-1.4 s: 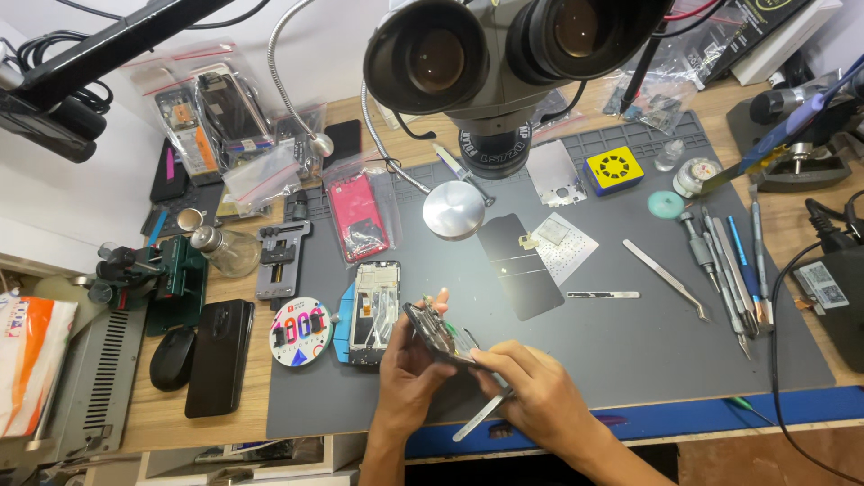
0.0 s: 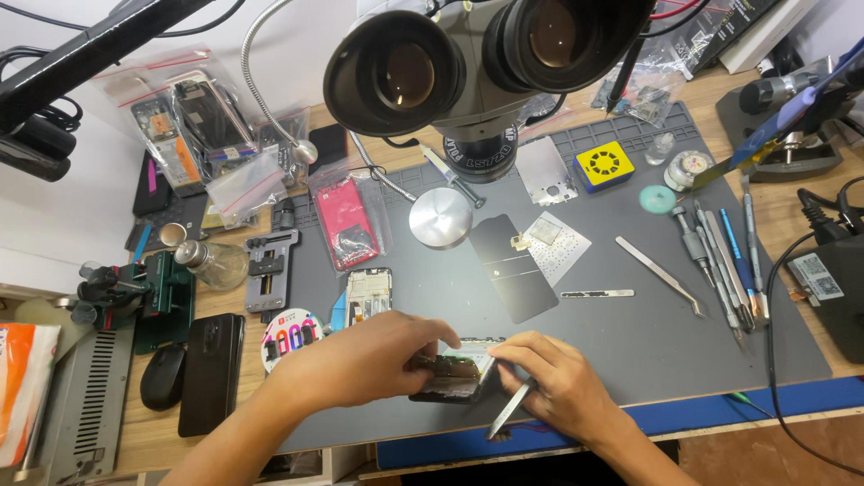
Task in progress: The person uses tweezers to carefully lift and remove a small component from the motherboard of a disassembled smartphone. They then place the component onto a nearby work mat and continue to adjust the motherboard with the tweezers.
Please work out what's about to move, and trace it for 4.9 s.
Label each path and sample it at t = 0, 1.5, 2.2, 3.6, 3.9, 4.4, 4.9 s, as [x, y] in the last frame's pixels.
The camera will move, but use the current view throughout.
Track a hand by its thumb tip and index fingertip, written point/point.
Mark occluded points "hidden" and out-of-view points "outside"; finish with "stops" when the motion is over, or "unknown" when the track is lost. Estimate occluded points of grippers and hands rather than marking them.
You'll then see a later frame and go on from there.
opened smartphone with motherboard and battery: [456, 373] [470, 393] [478, 397] [480, 411] [479, 408] stops
straight metal tweezers: [510, 408] [604, 394] [609, 401] [602, 442] [596, 443] stops
left hand: [420, 373]/[456, 349] [438, 396]/[458, 381] [447, 399]/[462, 382] [449, 419]/[472, 381] [453, 417]/[472, 376] stops
right hand: [501, 364]/[494, 351] [568, 406]/[561, 386] [571, 408]/[567, 399] [564, 442]/[548, 433] [562, 448]/[538, 432] [570, 447]/[539, 434] [555, 443]/[539, 429]

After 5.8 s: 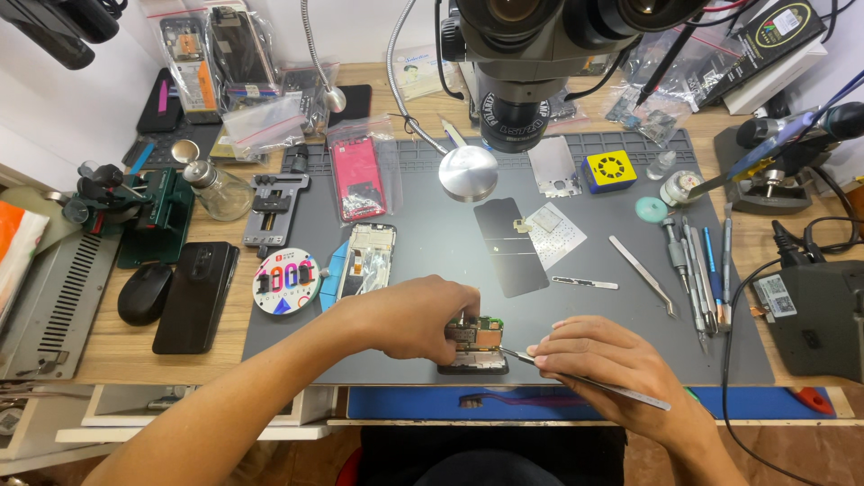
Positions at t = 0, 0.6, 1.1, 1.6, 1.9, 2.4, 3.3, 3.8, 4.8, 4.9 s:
opened smartphone with motherboard and battery: [474, 348] [474, 348] [474, 340] [473, 321] [470, 304] [471, 298] [482, 350] stops
straight metal tweezers: [586, 378] [586, 378] [588, 365] [613, 332] [615, 317] [539, 272] [626, 332] [610, 340] [594, 336] [594, 335]
left hand: [447, 351]/[462, 330] [446, 351]/[461, 330] [446, 345]/[465, 320] [445, 327]/[460, 312] [446, 308]/[460, 291] [444, 304]/[459, 290] [457, 360]/[467, 330] stops
right hand: [553, 378]/[538, 363] [552, 378]/[538, 364] [554, 366]/[541, 356] [578, 336]/[571, 324] [579, 322]/[577, 306] [530, 312]/[523, 283] [606, 326]/[589, 320] [579, 340]/[574, 338] [551, 348]/[549, 339] [552, 347]/[550, 338]

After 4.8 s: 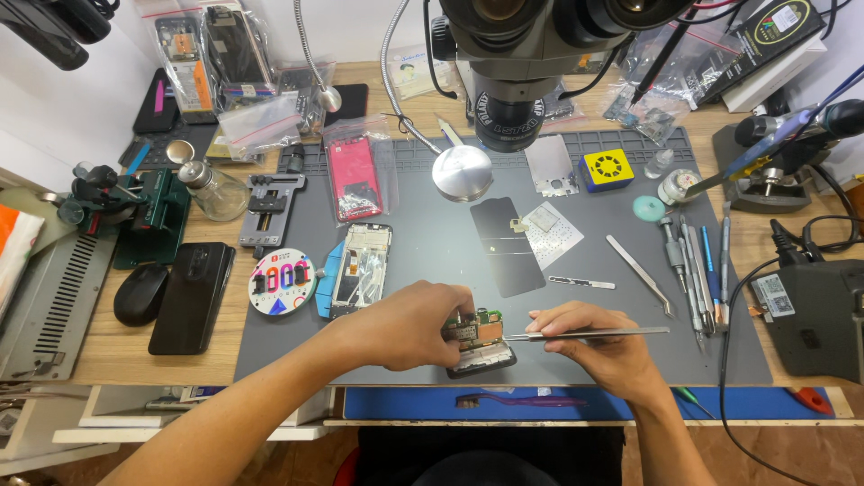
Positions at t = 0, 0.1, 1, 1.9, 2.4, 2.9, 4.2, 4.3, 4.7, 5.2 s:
opened smartphone with motherboard and battery: [479, 346] [479, 346] [479, 344] [479, 336] [478, 333] [475, 321] stops
straight metal tweezers: [589, 333] [588, 332] [590, 329] [589, 326] [589, 322] [585, 308] stops
left hand: [455, 355]/[464, 324] [455, 355]/[464, 326] [453, 348]/[465, 325] [460, 348]/[463, 319] [457, 345]/[462, 317] [443, 330]/[459, 308] stops
right hand: [546, 346]/[544, 336] [547, 345]/[545, 336] [542, 344]/[540, 336] [545, 336]/[543, 330] [546, 331]/[541, 327] [539, 318]/[536, 313] stops

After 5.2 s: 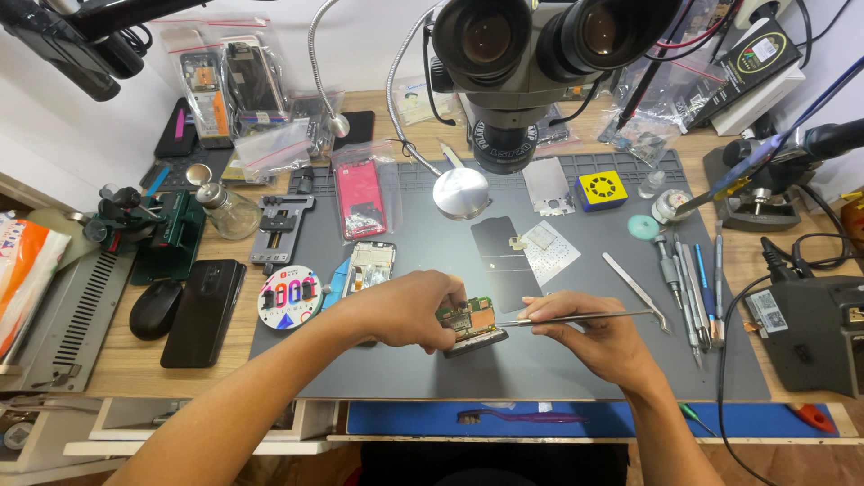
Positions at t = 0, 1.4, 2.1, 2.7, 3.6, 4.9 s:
opened smartphone with motherboard and battery: [473, 329] [473, 328] [472, 327] [472, 324] [468, 315] [467, 313]
straight metal tweezers: [576, 319] [575, 317] [575, 316] [573, 312] [569, 298] [569, 296]
right hand: [535, 327]/[531, 319] [533, 326]/[531, 321] [534, 327]/[530, 320] [531, 322]/[529, 316] [530, 310]/[525, 301] [530, 308]/[524, 300]

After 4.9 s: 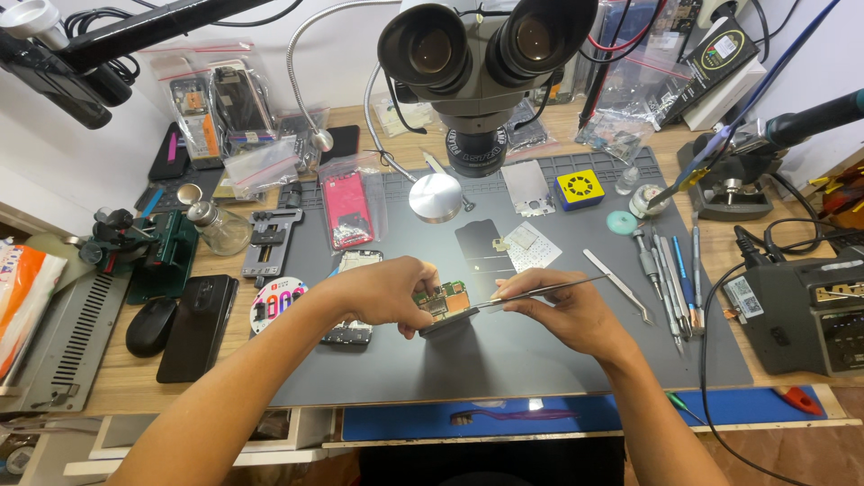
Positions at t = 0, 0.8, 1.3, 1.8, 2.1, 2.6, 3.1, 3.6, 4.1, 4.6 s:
opened smartphone with motherboard and battery: [447, 312] [446, 311] [447, 310] [446, 309] [446, 311] [447, 312] [450, 320] [461, 323] [483, 307] [488, 302]
straight metal tweezers: [541, 290] [540, 289] [541, 288] [539, 288] [542, 288] [571, 276] [495, 326] [498, 340] [515, 348] [523, 335]
left hand: [421, 322]/[433, 308] [419, 321]/[429, 304] [419, 321]/[428, 303] [420, 320]/[430, 304] [417, 320]/[428, 306] [417, 320]/[429, 307] [420, 330]/[431, 312] [435, 338]/[443, 321] [452, 334]/[457, 324] [456, 336]/[461, 317]
right hand: [505, 303]/[499, 296] [505, 303]/[500, 296] [506, 303]/[501, 295] [505, 303]/[501, 295] [507, 303]/[501, 293] [549, 273]/[523, 275] [464, 328]/[455, 306] [487, 308]/[475, 302] [512, 316]/[490, 303] [512, 312]/[494, 299]

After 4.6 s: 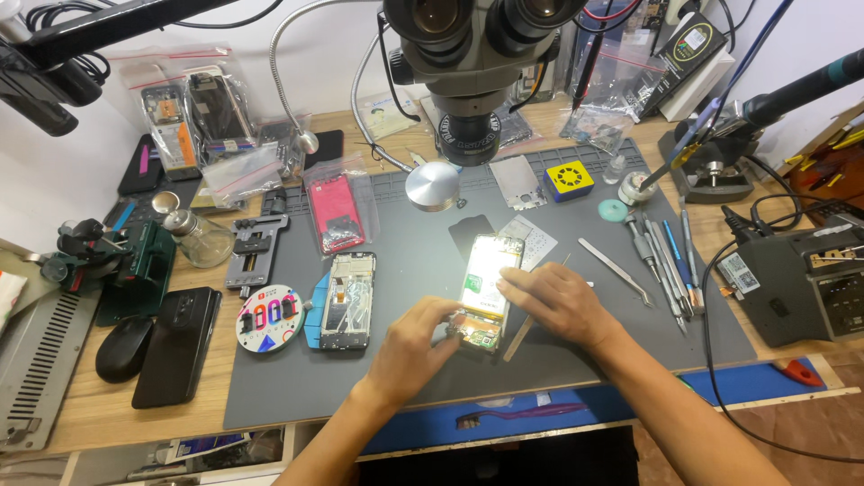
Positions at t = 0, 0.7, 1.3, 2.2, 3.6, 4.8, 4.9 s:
opened smartphone with motherboard and battery: [489, 290] [482, 284] [475, 284] [469, 333] [454, 297] stops
straight metal tweezers: [528, 321] [526, 323] [523, 323] [477, 264] [490, 264] [468, 268] [468, 268]
left hand: [458, 330]/[462, 308] [443, 293]/[450, 282] [494, 308]/[451, 267] [441, 317]/[471, 278] [430, 263]/[435, 248] [456, 277]/[448, 267] [456, 277]/[448, 268]
right hand: [515, 299]/[495, 287] [517, 298]/[502, 288] [501, 301]/[503, 290] [462, 293]/[464, 283] [477, 267]/[477, 265] [466, 282]/[477, 270] [464, 283]/[477, 270]

